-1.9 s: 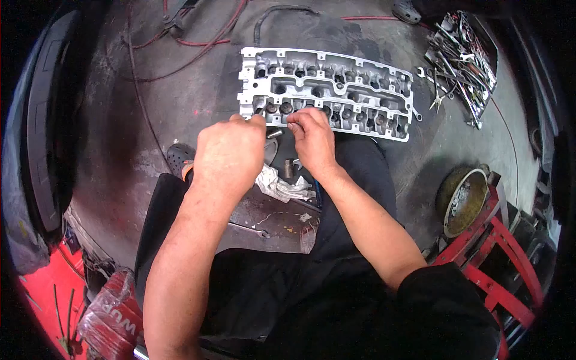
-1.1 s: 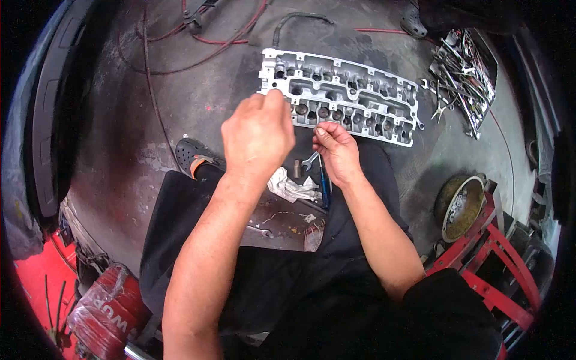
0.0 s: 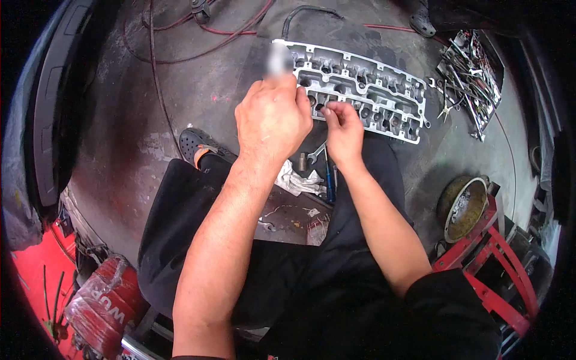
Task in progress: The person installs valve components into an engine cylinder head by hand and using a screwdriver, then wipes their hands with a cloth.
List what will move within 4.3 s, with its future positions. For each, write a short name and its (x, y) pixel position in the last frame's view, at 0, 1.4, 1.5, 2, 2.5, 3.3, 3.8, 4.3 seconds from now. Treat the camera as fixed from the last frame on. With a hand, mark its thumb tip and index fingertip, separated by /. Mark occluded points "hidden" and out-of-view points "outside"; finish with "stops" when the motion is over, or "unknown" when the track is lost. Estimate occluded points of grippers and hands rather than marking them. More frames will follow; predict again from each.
small metal valve keeper: (326, 108) (322, 147) (322, 147) (328, 138) (327, 133) hidden hidden hidden
left hand: (300, 90)/(288, 84) (320, 154)/(318, 148) (321, 152)/(319, 147) (322, 140)/(320, 136) (322, 133)/(319, 130) (295, 101)/(294, 99) stops
right hand: (324, 111)/(325, 107) (327, 147)/(321, 142) (328, 145)/(321, 141) (335, 137)/(325, 133) (334, 133)/(322, 126) (340, 132)/(331, 124) (344, 129)/(334, 123) (351, 128)/(342, 120)

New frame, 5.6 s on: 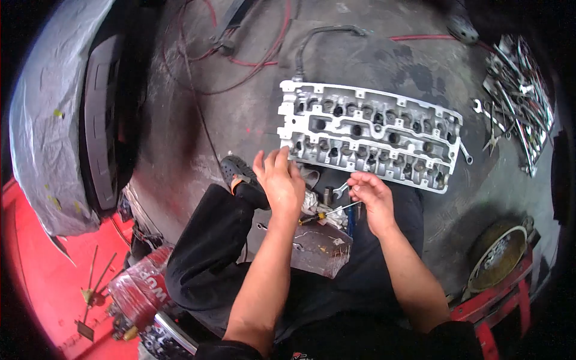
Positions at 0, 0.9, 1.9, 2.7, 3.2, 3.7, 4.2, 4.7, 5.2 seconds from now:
left hand: (290, 165)/(286, 148) (310, 178)/(304, 159) (309, 162)/(312, 147) (310, 161)/(314, 145) (310, 162)/(312, 147) (310, 161)/(311, 147) (311, 164)/(311, 151) (311, 169)/(310, 154) (302, 177)/(299, 165)
right hand: (354, 188)/(353, 175) (311, 168)/(304, 147) (318, 162)/(308, 144) stops

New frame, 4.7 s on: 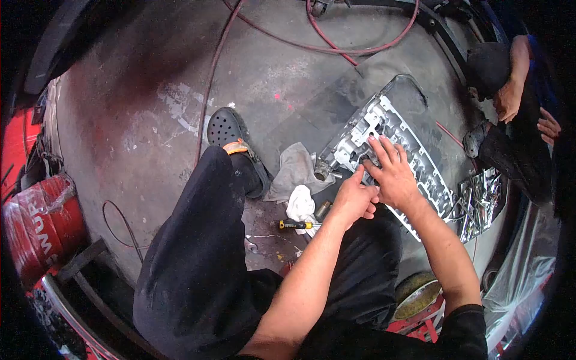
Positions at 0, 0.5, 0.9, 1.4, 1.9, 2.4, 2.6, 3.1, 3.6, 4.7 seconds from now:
yellow and black screwdriver: (311, 225) (311, 225) (311, 225) (311, 225) (311, 225) (318, 230) (320, 229) (338, 286) (389, 216) (397, 209)
left hand: (377, 189)/(358, 169) (359, 190)/(349, 174) (345, 193)/(334, 179) (347, 193)/(337, 181) (347, 198)/(337, 186) (301, 213)/(295, 212) (302, 229)/(300, 220) (295, 282)/(288, 264) (332, 209)/(326, 192) (351, 211)/(346, 199)
right hand: (375, 189)/(369, 164) (367, 161)/(389, 128) (367, 164)/(381, 128) (367, 162)/(380, 128) (370, 161)/(383, 131) (365, 233)/(371, 220) (369, 232)/(372, 223) (329, 247)/(333, 237) (380, 207)/(383, 195) (365, 216)/(366, 209)

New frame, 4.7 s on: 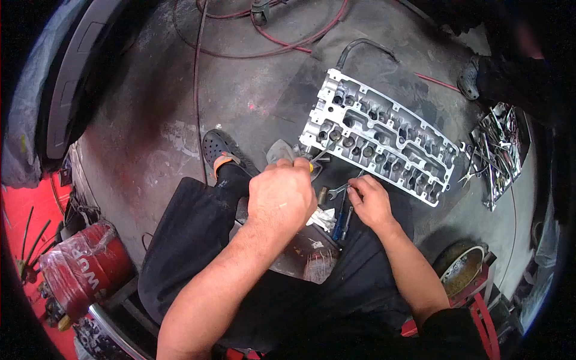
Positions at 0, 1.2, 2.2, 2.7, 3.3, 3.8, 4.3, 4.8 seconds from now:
yellow and black screwdriver: (311, 166) (305, 171) (299, 185) (299, 201) (287, 216) (297, 205) (318, 211) (318, 211)
small metal valve keeper: hidden hidden (340, 140) (343, 147) (364, 157) (347, 180) (339, 184) (348, 181)
left hand: (301, 185)/(295, 175) (298, 193)/(290, 178) (287, 209)/(282, 188) (288, 224)/(282, 201) (282, 234)/(276, 222) (288, 217)/(284, 204) (328, 195)/(328, 189) (344, 190)/(343, 184)
right hand: (351, 191)/(351, 184) (349, 191)/(350, 185) (341, 147)/(344, 136) (348, 146)/(342, 139) (369, 160)/(367, 152) (350, 179)/(346, 176) (343, 181)/(343, 173) (351, 184)/(346, 174)

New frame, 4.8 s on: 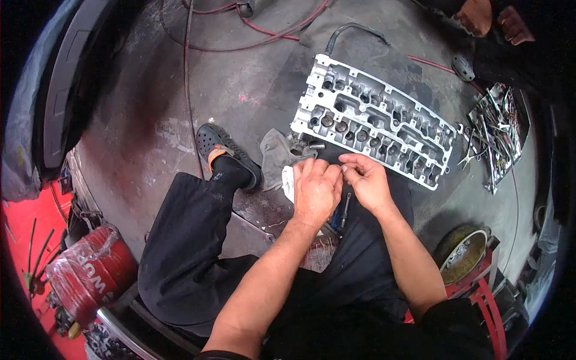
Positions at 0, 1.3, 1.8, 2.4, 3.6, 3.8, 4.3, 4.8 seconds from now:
left hand: (339, 176)/(337, 170) (344, 158)/(343, 155) (325, 126)/(324, 125) stops
right hand: (345, 169)/(340, 159) (351, 160)/(344, 157) (353, 170)/(349, 161) (356, 168)/(353, 160) (352, 169)/(349, 162) (354, 170)/(352, 162) stops

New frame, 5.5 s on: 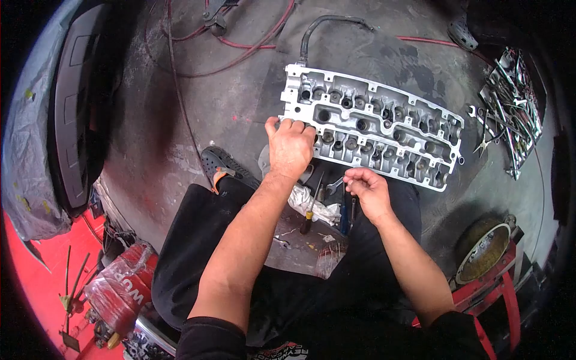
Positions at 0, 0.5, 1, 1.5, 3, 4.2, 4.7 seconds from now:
left hand: (308, 136)/(308, 137) (309, 137)/(308, 137) (308, 138)/(308, 136) (312, 140)/(311, 133) (304, 171)/(308, 137) (123, 277)/(89, 247) (124, 277)/(89, 242)
right hand: (349, 181)/(346, 174) (349, 181)/(346, 173) (351, 184)/(348, 177) (351, 184)/(348, 176) (342, 186)/(339, 179) (306, 168)/(303, 144) (310, 164)/(302, 132)

